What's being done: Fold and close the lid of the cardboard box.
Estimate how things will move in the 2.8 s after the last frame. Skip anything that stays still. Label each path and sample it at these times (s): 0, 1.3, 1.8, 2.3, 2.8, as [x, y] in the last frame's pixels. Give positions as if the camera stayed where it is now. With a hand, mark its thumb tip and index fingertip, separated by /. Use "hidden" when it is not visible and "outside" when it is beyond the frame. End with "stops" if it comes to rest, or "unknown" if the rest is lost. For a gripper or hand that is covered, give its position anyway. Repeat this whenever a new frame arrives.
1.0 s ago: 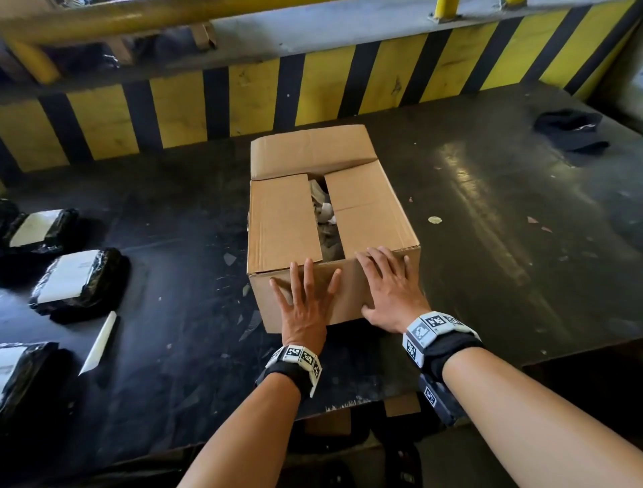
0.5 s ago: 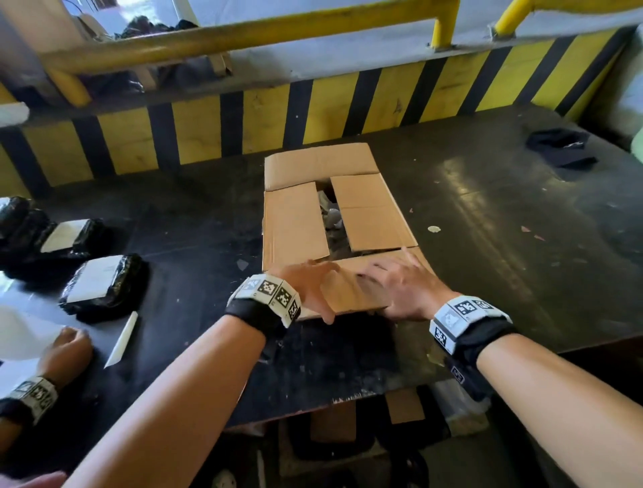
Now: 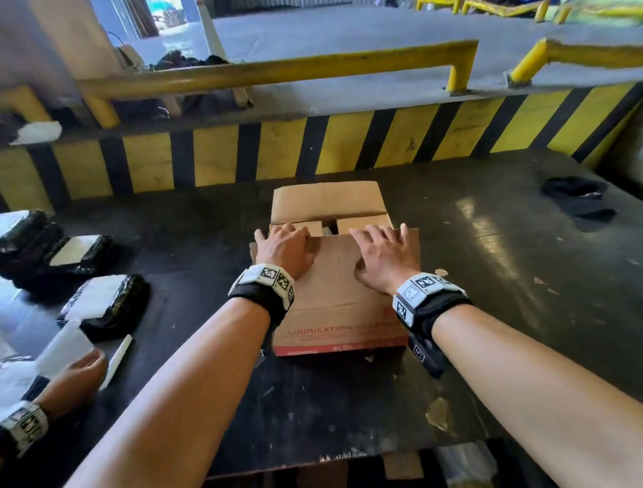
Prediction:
left hand: [314, 248]/[307, 241] [279, 180]/[278, 189] [297, 261]/[295, 248] [301, 271]/[293, 252] [303, 279]/[295, 262]
right hand: [356, 269]/[352, 229] [348, 290]/[356, 256] [344, 281]/[354, 230] [344, 277]/[358, 248] [345, 277]/[358, 249]

